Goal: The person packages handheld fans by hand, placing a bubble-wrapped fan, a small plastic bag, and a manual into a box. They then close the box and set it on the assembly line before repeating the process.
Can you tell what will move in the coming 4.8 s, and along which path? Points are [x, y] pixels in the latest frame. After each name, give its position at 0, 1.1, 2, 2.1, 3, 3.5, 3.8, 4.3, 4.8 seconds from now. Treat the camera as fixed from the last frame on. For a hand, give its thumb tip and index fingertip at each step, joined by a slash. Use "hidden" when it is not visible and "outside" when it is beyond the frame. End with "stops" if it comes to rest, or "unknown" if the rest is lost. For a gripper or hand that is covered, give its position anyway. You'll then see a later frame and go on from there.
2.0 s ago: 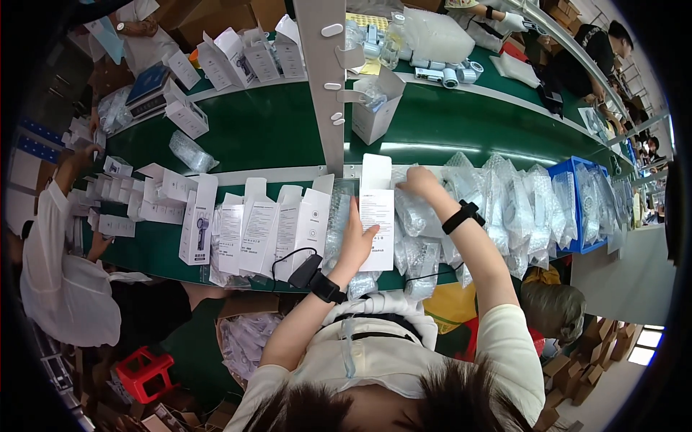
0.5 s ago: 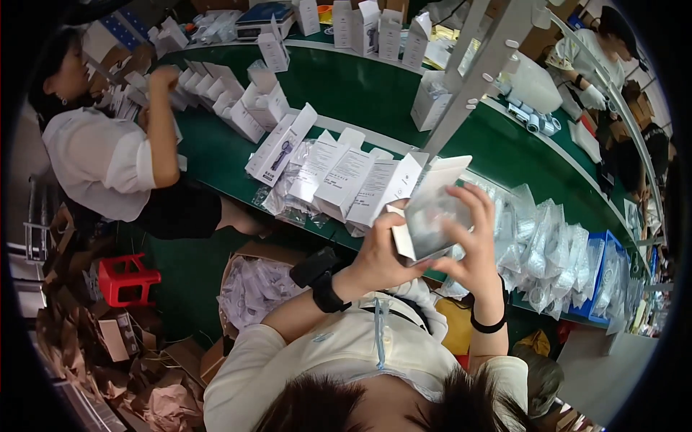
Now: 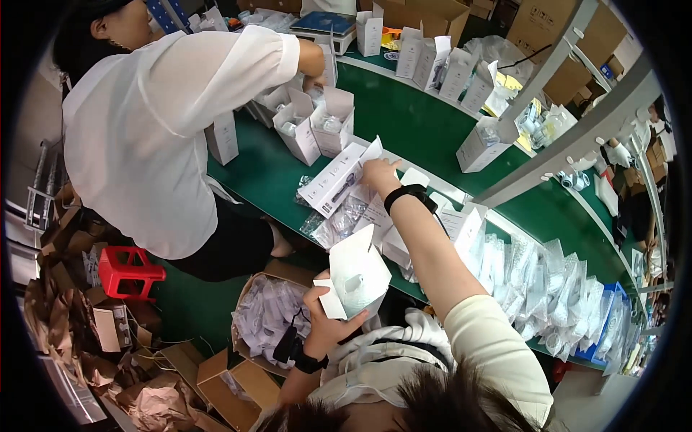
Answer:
white product box: [355, 279] [448, 263] [503, 275] [501, 274] [507, 264] [530, 260] [547, 254] [564, 298] [544, 281]
bubble-wrapped handheld fan: [355, 286] [450, 269] [499, 283] [499, 281] [499, 259] [508, 262] [518, 249] [523, 244] [535, 255]
small plastic bag with manual: [362, 194] [512, 204] [541, 279] [524, 279] hidden hidden hidden hidden hidden
left hand: [368, 310]/[328, 289] [441, 301]/[426, 261] [498, 265]/[499, 261] [496, 265]/[496, 261] [494, 264]/[505, 249] [493, 281]/[506, 262] [482, 274]/[482, 242] [489, 277]/[481, 246] [511, 300]/[503, 266]
right hand: [368, 176]/[372, 170] [537, 194]/[541, 177] [548, 284]/[559, 270] [529, 288]/[535, 277] [496, 293]/[525, 251] [522, 298]/[547, 251] [534, 296]/[562, 255] [572, 304]/[551, 268] [535, 295]/[518, 274]

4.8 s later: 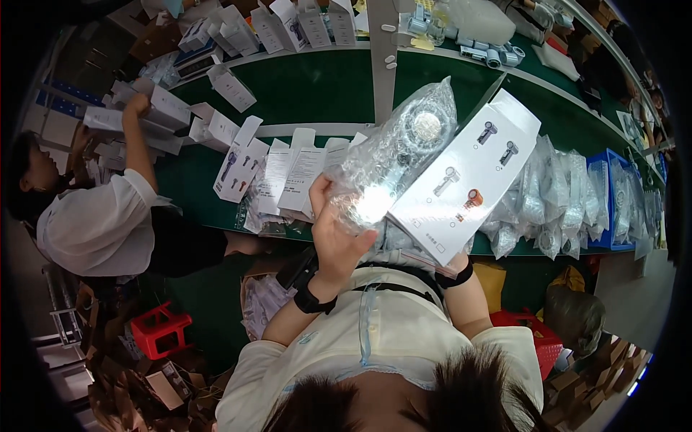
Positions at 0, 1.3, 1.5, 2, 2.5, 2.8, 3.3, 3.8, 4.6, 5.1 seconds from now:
white product box: [467, 178] [475, 198] [476, 194] [477, 190] [474, 188] [470, 190] [470, 189] [470, 190] [458, 179] [352, 266]
bubble-wrapped handheld fan: [391, 157] [403, 180] [404, 178] [404, 172] [399, 173] [395, 173] [396, 171] [398, 172] [313, 160] [298, 159]
left hand: [377, 223]/[348, 187] [393, 222]/[390, 180] [395, 219]/[391, 178] [394, 210]/[394, 172] [389, 210]/[389, 172] [387, 210]/[387, 171] [385, 211]/[388, 174] [387, 211]/[390, 173] [298, 155]/[329, 141] [277, 156]/[312, 132]
right hand: [462, 201]/[422, 184] [464, 223]/[436, 204] [462, 225]/[437, 208] [467, 227]/[443, 208] [463, 225]/[442, 206] [461, 226]/[440, 205] [460, 222]/[435, 202] [459, 220]/[429, 198] [484, 203]/[465, 180] [407, 269]/[380, 209]

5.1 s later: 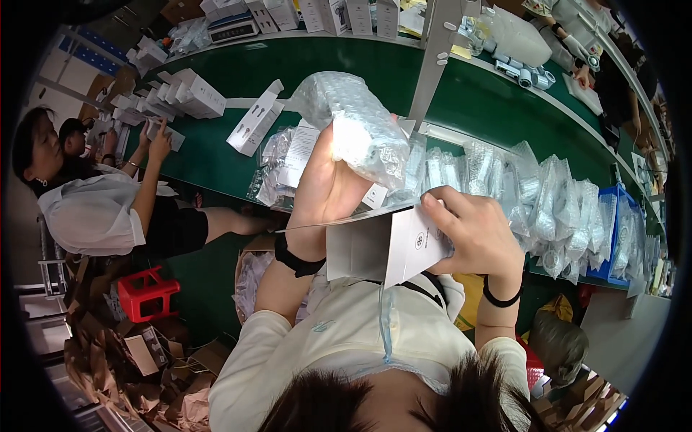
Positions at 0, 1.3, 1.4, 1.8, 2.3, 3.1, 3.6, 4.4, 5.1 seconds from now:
white product box: [384, 246] [380, 251] [402, 240] [463, 192] [431, 215] [443, 196] [472, 188] [451, 184] [438, 178]
bubble-wrapped handheld fan: [355, 127] [344, 108] [341, 106] [391, 126] [539, 136] [513, 148] [387, 159] [274, 133] [166, 85]
small plastic bag with manual: hidden hidden hidden hidden hidden hidden hidden [457, 250] [443, 244]
left hand: [335, 119]/[373, 105] [365, 134]/[361, 107] [363, 133]/[361, 108] [383, 154]/[386, 122] [466, 186]/[449, 121] [440, 167]/[431, 112] [361, 153]/[365, 127] [315, 171]/[337, 156] [266, 155]/[285, 145]
right hand: [435, 259]/[426, 193] [431, 278]/[419, 185] [441, 277]/[433, 188] [453, 236]/[479, 184] [431, 241]/[460, 187] [441, 231]/[469, 182] [474, 219]/[485, 183] [471, 209]/[465, 187] [455, 196]/[451, 180]

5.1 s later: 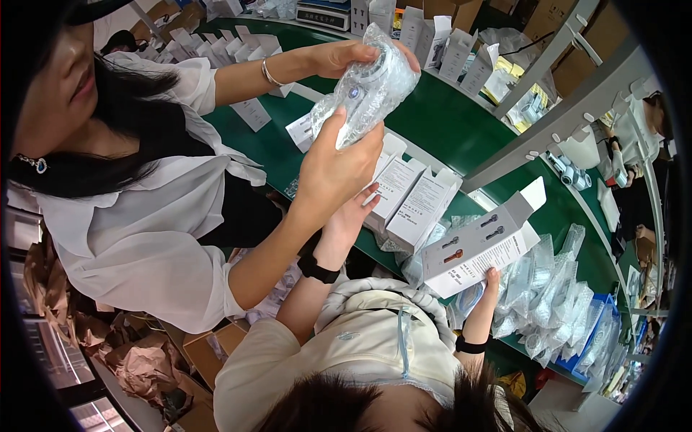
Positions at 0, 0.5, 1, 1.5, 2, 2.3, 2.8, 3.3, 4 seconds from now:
white product box: [479, 248] [478, 247] [479, 246] [472, 243] [468, 249] [469, 250] [468, 253] [463, 265] [387, 249]
small plastic bag with manual: [463, 306] [465, 304] [463, 303] hidden hidden hidden hidden [468, 318] [478, 285]
left hand: [347, 172]/[364, 169] [357, 181]/[370, 178] [360, 177]/[374, 175] [443, 279]/[448, 201] unknown
right hand: [491, 271]/[487, 252] [490, 272]/[487, 255] [492, 269]/[486, 253] [441, 291]/[457, 253] [441, 295]/[456, 257] [439, 297]/[455, 261] [439, 297]/[454, 263] [476, 288]/[477, 258] [498, 263]/[493, 260]

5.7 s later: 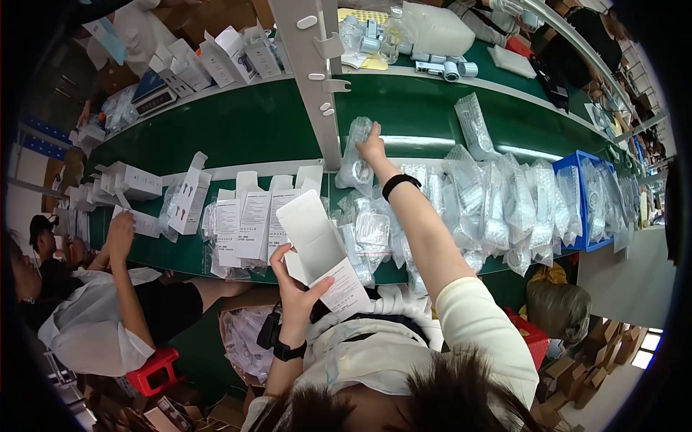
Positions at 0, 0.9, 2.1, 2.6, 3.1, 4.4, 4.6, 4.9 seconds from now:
white product box: [322, 257] [318, 286] [299, 298] [246, 309] [274, 323] [273, 42] [265, 56] [265, 56]
small plastic bag with manual: hidden hidden [411, 213] [338, 236] [367, 261] hidden hidden hidden
bubble-wrapped handheld fan: [357, 157] [418, 196] [282, 321] [251, 342] [222, 361] [285, 40] [277, 45] [277, 45]
white product box: [254, 224] [254, 224] [254, 224] [254, 224] [254, 224] [254, 224] [254, 224] [269, 153]
left hand: [333, 278]/[293, 244] [360, 273]/[322, 235] [335, 247]/[326, 242] [326, 234]/[321, 232] [344, 267]/[333, 251] [315, 69]/[293, 50] [307, 114]/[294, 99] [281, 146]/[269, 123]
right hand: [363, 139]/[384, 124] [452, 158]/[468, 134] [406, 225]/[415, 210] [359, 267]/[340, 253] [359, 282]/[360, 220] [442, 264]/[444, 251] [442, 251]/[443, 237] [388, 220]/[386, 203]

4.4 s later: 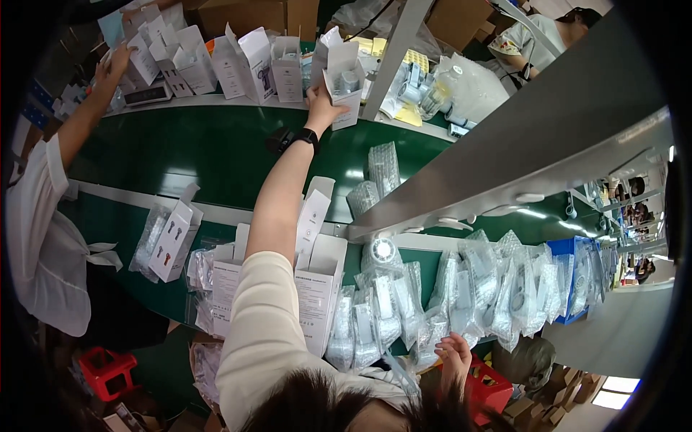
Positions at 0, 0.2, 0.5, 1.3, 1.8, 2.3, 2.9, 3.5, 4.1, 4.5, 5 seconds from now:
white product box: [344, 89] [351, 126] stops
bubble-wrapped handheld fan: [347, 82] [352, 98] [352, 98] hidden hidden hidden hidden hidden hidden hidden hidden
white product box: [310, 221] [310, 221] [289, 217] [330, 393] [349, 370] [380, 362] [414, 343] [385, 384] [347, 415] [350, 401] [354, 382]
bubble-wrapped handheld fan: hidden hidden hidden [504, 300] [504, 300] [500, 292] [500, 374] [437, 403] [345, 421] [348, 409] [351, 394]
small plastic bag with manual: hidden hidden hidden hidden hidden hidden hidden hidden hidden [278, 264] [354, 263]
left hand: [344, 109]/[325, 79] [327, 164]/[312, 137] [297, 203]/[283, 168] [332, 410]/[269, 367] [353, 391]/[303, 348] [374, 377]/[350, 347] [417, 352]/[394, 333] [404, 385]/[375, 362] [357, 427]/[326, 420] unknown
right hand: [449, 347]/[451, 335] [452, 338]/[454, 323] [417, 317]/[418, 300] [384, 274]/[395, 239] [434, 227]/[436, 215] [507, 270]/[516, 267] [483, 337]/[527, 310] [439, 369]/[476, 349] [333, 299]/[322, 285] [268, 258]/[274, 250] [381, 245]/[375, 231]

